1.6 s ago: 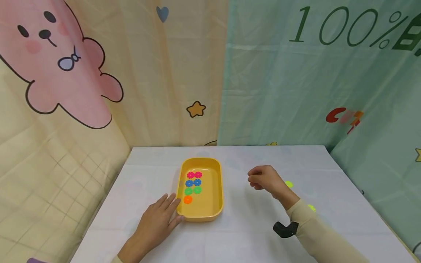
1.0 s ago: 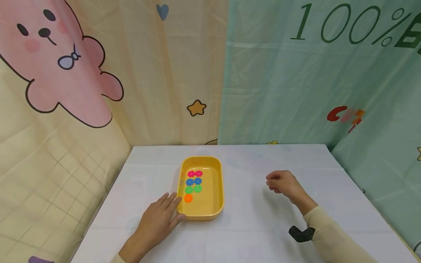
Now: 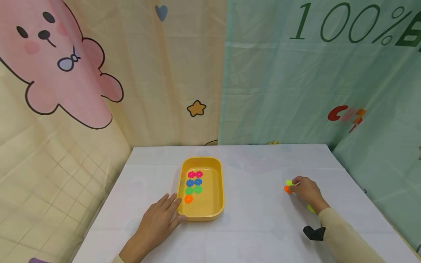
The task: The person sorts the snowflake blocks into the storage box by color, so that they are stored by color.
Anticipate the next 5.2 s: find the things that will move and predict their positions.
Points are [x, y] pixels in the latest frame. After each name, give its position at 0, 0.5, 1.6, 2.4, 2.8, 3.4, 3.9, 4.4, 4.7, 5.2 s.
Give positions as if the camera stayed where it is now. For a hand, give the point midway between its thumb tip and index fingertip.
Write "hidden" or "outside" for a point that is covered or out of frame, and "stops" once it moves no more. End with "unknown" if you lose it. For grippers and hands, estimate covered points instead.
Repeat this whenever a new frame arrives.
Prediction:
orange snowflake block: [287, 189] [288, 191] [283, 190] [247, 175] [229, 173] [209, 176] [202, 184] [198, 195] stops
right hand: [292, 188] [290, 190] [285, 188] [248, 173] [228, 171] [209, 174] [201, 183] [197, 193] stops

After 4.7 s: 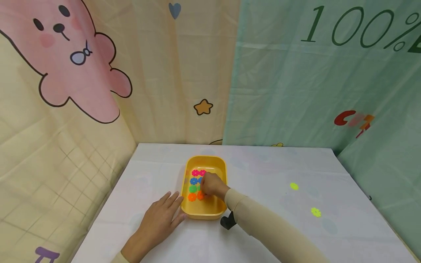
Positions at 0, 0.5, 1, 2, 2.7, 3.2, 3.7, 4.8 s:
yellow snowflake block: [294, 186] [294, 186] [294, 186] [294, 186] [294, 186] [294, 186] [293, 185] [275, 178]
right hand: [200, 193] [203, 191] [203, 189] [243, 169] [279, 173] [297, 182] [296, 186] [276, 176]

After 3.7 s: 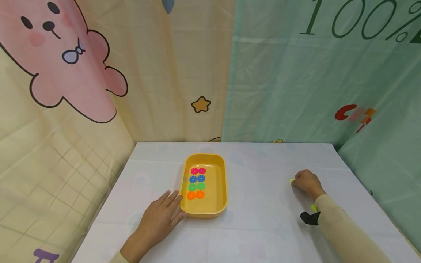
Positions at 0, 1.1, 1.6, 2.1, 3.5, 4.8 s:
yellow snowflake block: [293, 182] [274, 176] [251, 170] [225, 172] [191, 203] [190, 205]
right hand: [296, 183] [276, 173] [252, 167] [226, 170] [191, 201] [200, 186]

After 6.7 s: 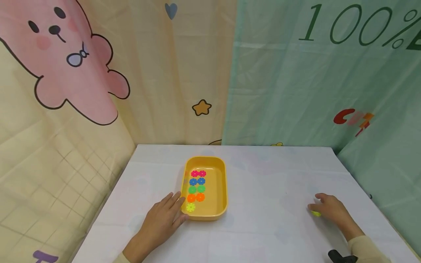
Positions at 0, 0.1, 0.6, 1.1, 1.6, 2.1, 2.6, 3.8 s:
yellow snowflake block: [316, 213] [316, 213] [315, 210] [315, 209] [296, 202] [272, 189] [247, 179] [207, 186]
right hand: [313, 203] [312, 205] [315, 211] [316, 212] [298, 200] [273, 186] [248, 176] [205, 184]

